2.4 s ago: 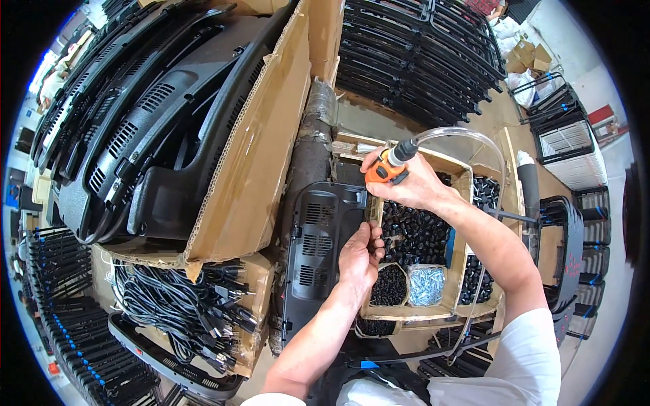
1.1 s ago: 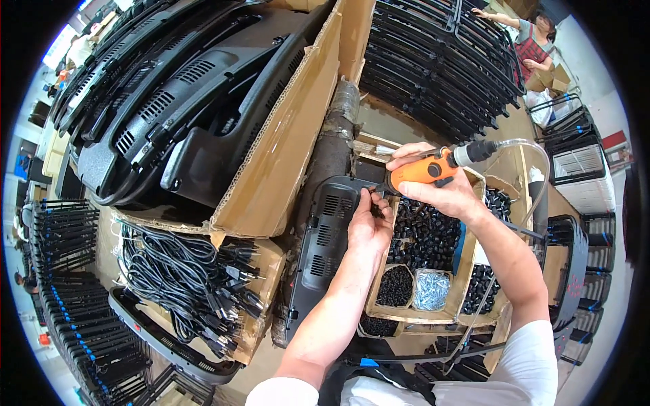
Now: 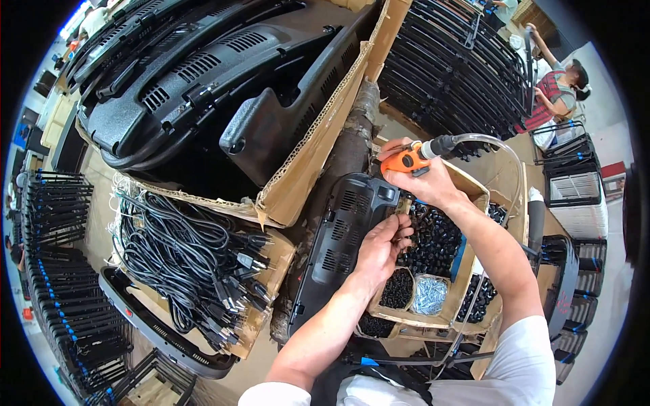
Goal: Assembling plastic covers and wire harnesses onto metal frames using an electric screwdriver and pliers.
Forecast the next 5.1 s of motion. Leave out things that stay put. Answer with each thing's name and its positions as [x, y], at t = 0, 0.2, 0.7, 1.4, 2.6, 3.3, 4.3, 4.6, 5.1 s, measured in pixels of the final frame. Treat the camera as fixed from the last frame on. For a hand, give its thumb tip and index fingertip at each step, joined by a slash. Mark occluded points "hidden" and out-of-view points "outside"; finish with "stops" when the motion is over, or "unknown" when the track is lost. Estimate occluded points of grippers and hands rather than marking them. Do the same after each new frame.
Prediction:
orange pneumatic screwdriver: [408, 160] [405, 161] [402, 138] [398, 145] [385, 189] [362, 181] [411, 196] [492, 380] [429, 387]
black metal frame with vented plastic cover: [340, 233] [341, 233] [339, 234] [336, 233] [321, 246] [334, 264] [334, 264] [334, 264] [326, 261]
left hand: [390, 216]/[404, 218] [387, 217]/[400, 216] [379, 224]/[387, 220] [365, 218]/[377, 222] [338, 194]/[349, 192] [372, 263]/[381, 261] [352, 298]/[360, 297] [387, 311]/[393, 314] [392, 352]/[370, 344]
right hand: [390, 178]/[387, 157] [387, 178]/[384, 161] [388, 162]/[383, 145] [384, 168]/[380, 152] [361, 208]/[360, 172] [346, 201]/[344, 183] [381, 221]/[389, 184] [475, 379]/[497, 349] [427, 383]/[433, 377]

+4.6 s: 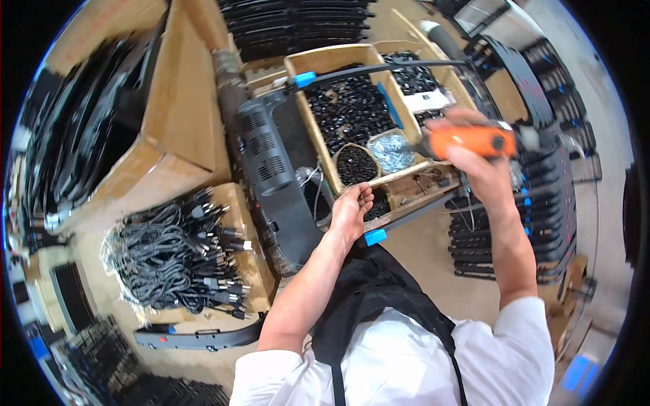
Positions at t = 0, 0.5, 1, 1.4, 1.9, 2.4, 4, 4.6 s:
orange pneumatic screwdriver: [472, 140] [464, 231] [416, 190] stops
black metal frame with vented plastic cover: [274, 183] [261, 180] [269, 193] [269, 184] [250, 211] outside [207, 341] [207, 341]
left hand: [357, 187]/[366, 186] [393, 218]/[372, 228] [391, 216]/[376, 231] [413, 236]/[403, 239] [388, 259]/[387, 250] outside/[212, 399] [300, 338]/[298, 335] [391, 258]/[387, 257]
right hand: [451, 151]/[446, 113] [461, 229]/[463, 221] [416, 229]/[415, 238] [356, 63]/[357, 58] [356, 19]/[359, 16] outside [410, 303]/[411, 300] [550, 271]/[545, 273]

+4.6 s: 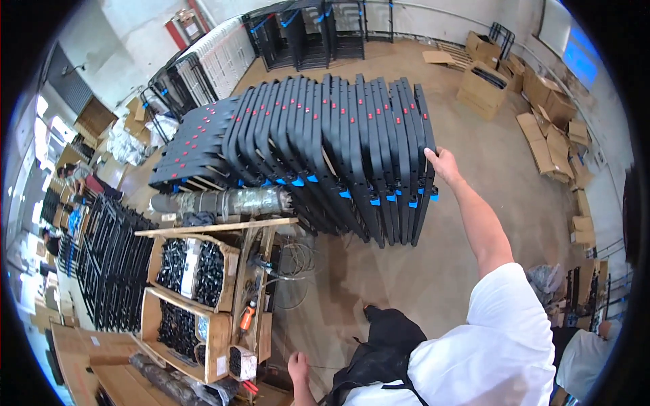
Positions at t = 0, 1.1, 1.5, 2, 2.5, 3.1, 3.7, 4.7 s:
black metal frame with blue tape: [428, 157] [433, 196] [267, 211] [217, 295] [239, 298] [233, 298] stops
black pneumatic drill: [266, 269] [266, 269] [266, 269] [266, 269] [266, 269] [268, 255] [242, 174] [248, 181]
left hand: [302, 354]/[304, 353] [447, 263]/[436, 275] [210, 357]/[212, 353] outside outside [194, 365]/[195, 364] [221, 163]/[240, 159] [242, 173]/[249, 171]
right hand: [429, 148]/[434, 152] [455, 281]/[444, 287] [470, 175]/[455, 172] [232, 240]/[239, 243] [264, 268]/[268, 270] [273, 258]/[272, 250] [251, 185]/[261, 180] [257, 192]/[271, 192]

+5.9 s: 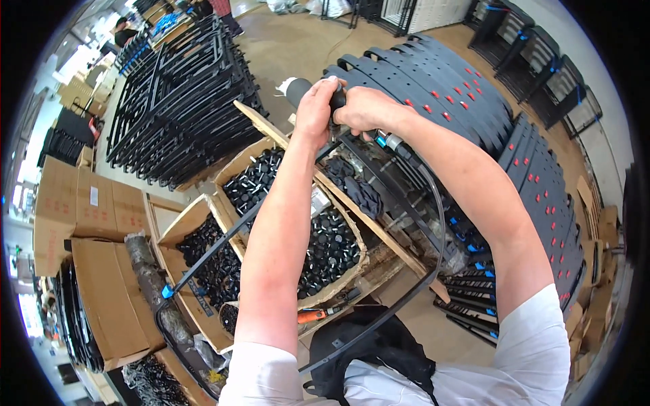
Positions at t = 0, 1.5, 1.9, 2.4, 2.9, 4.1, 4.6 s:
black pneumatic drill: [339, 101] [334, 111] [250, 179] [210, 211] [214, 218] [302, 365] [328, 379]
left hand: [332, 78]/[343, 84] [328, 89]/[336, 92] [231, 162]/[243, 161] [190, 201]/[202, 199] [196, 209]/[208, 206] [289, 375]/[312, 354] [319, 383]/[332, 372]
right hand: [344, 120]/[357, 128] [340, 132]/[346, 133] [253, 199]/[270, 191] [213, 232]/[228, 223] [217, 236]/[236, 226] [313, 375]/[340, 365] [335, 389]/[354, 380]

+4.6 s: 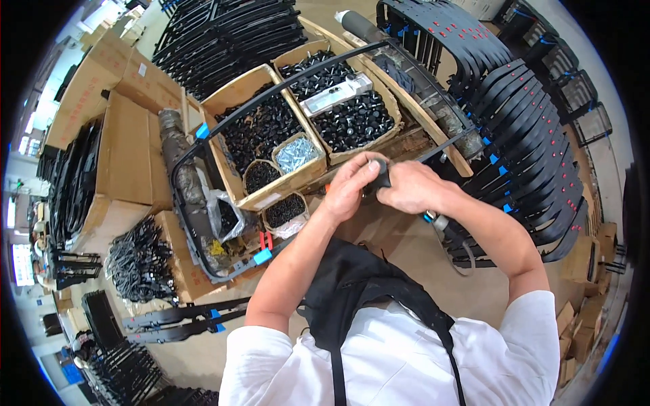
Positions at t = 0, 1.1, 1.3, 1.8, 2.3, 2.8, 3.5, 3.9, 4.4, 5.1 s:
black pneumatic drill: [380, 175] [374, 181] [374, 178] [374, 162] [241, 181] [233, 177] [231, 172] [231, 172] [229, 175] [239, 169]
left hand: [376, 165]/[386, 162] [369, 171]/[378, 165] [369, 169]/[379, 163] [367, 155]/[374, 150] [235, 170]/[245, 180] [226, 164]/[232, 175] [225, 160]/[224, 169] [225, 159]/[220, 171] [226, 164]/[222, 177] [237, 158]/[231, 171]
right hand: [386, 193]/[402, 194] [382, 201]/[397, 204] [383, 198]/[394, 197] [378, 188]/[384, 174] [259, 196]/[242, 169] [244, 185]/[234, 164] [237, 185]/[231, 159] [239, 185]/[232, 166] [240, 188]/[231, 170] [254, 179]/[247, 159]

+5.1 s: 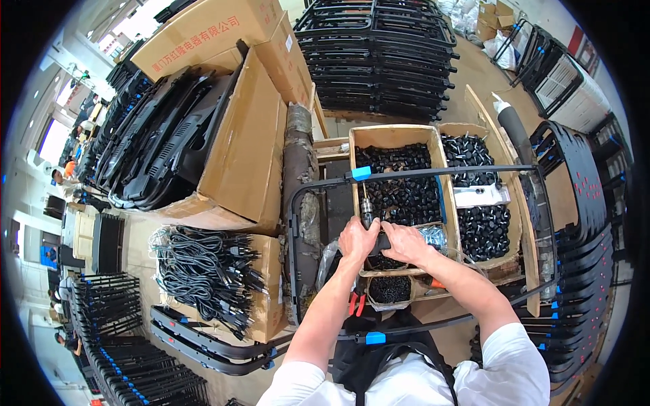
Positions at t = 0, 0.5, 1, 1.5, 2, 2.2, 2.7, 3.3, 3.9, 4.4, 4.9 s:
black pneumatic drill: [373, 231] [373, 227] [374, 224] [374, 227] [379, 252] [382, 311] [369, 370] [365, 360] [366, 357] [364, 360] [369, 365]
left hand: [377, 221]/[360, 225] [377, 216]/[359, 219] [378, 213]/[359, 216] [379, 216]/[360, 218] [384, 244]/[367, 247] [384, 305]/[383, 306] [367, 359]/[369, 361] [365, 349]/[365, 351] [366, 343]/[364, 345] [364, 346]/[364, 347] [369, 351]/[369, 353]
right hand: [385, 251]/[387, 227] [384, 247]/[385, 220] [383, 244]/[379, 219] [385, 248]/[380, 224] [390, 281]/[387, 256] [395, 343]/[393, 319] [381, 384]/[382, 366] [374, 377]/[378, 358] [375, 371]/[377, 352] [372, 376]/[372, 362] [378, 380]/[379, 368]

